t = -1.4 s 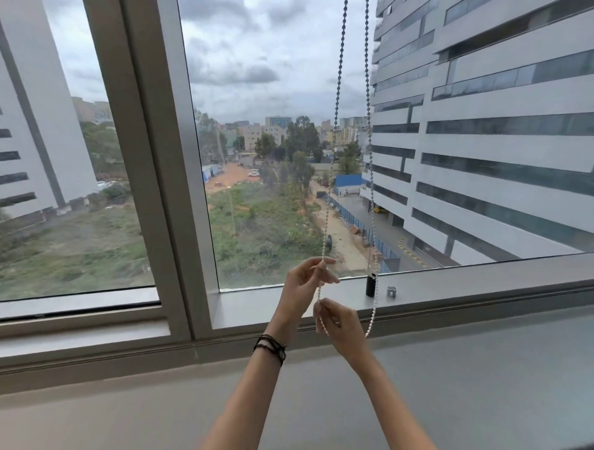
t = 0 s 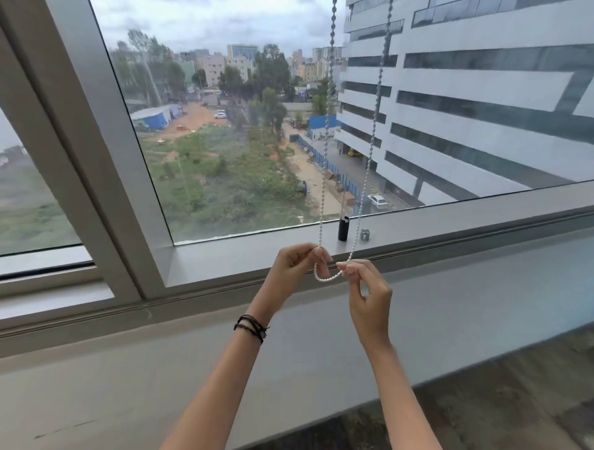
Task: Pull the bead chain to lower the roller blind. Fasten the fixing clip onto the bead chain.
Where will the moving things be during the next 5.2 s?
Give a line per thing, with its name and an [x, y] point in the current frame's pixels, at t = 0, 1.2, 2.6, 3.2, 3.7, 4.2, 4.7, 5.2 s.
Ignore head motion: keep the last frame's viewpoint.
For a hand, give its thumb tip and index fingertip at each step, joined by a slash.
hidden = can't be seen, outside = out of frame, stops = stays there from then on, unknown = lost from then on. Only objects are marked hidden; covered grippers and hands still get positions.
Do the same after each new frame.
white bead chain: [326, 153] [312, 144] [300, 147] [295, 146] [308, 142] [304, 143] [310, 139] [308, 136]
black cylindrical chain weight: [343, 229] [344, 228] [321, 251] [316, 240] [312, 239] [313, 234] stops
left hand: [321, 248]/[331, 260] [336, 244]/[330, 229] [323, 247]/[319, 232] [323, 246]/[318, 234] [318, 239]/[315, 226] [322, 235]/[317, 222] [317, 239]/[314, 221] [317, 240]/[314, 222]
right hand: [352, 263]/[340, 265] [343, 232]/[347, 216] [318, 260]/[314, 253] [313, 250]/[310, 241] [312, 251]/[313, 243] [315, 251]/[316, 243] [366, 233]/[362, 222] [363, 237]/[358, 230]

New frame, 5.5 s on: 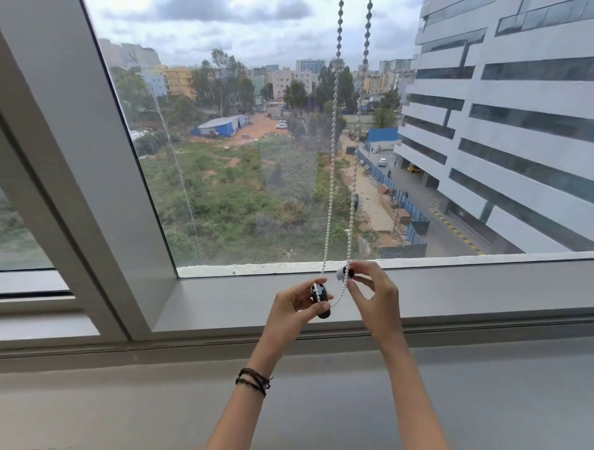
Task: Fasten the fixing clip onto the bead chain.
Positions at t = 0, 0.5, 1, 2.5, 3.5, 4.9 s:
white bead chain: [332, 172] [330, 172] [338, 173] [306, 170] [332, 176] [335, 200]
black cylindrical chain weight: [321, 300] [319, 303] [321, 306] [312, 300] [315, 324] [320, 361]
small gray fixing clip: [344, 274] [321, 281] [320, 286] [319, 279] [317, 306] [322, 344]
left hand: [329, 304]/[328, 280] [331, 304]/[331, 290] [333, 309]/[331, 300] [330, 294]/[325, 286] [326, 317]/[318, 312] [319, 330]/[321, 319]
right hand: [345, 279]/[347, 265] [327, 285]/[319, 271] [325, 288]/[317, 276] [325, 283]/[321, 273] [322, 308]/[317, 299] [321, 333]/[321, 319]

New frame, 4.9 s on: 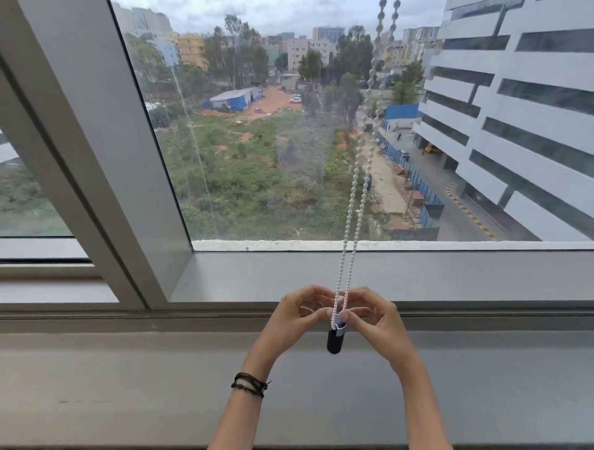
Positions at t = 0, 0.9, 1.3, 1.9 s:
white bead chain: [358, 176] [339, 180] [332, 169] [331, 167]
black cylindrical chain weight: [335, 339] [323, 349] [325, 337] [328, 339]
small gray fixing clip: [339, 323] [323, 332] [325, 319] [327, 318]
left hand: [334, 308]/[337, 298] [324, 307]/[326, 305] [316, 292]/[328, 295] [336, 320]/[332, 302]
right hand: [337, 312]/[337, 298] [323, 326]/[322, 310] [331, 308]/[328, 307] [339, 313]/[334, 310]

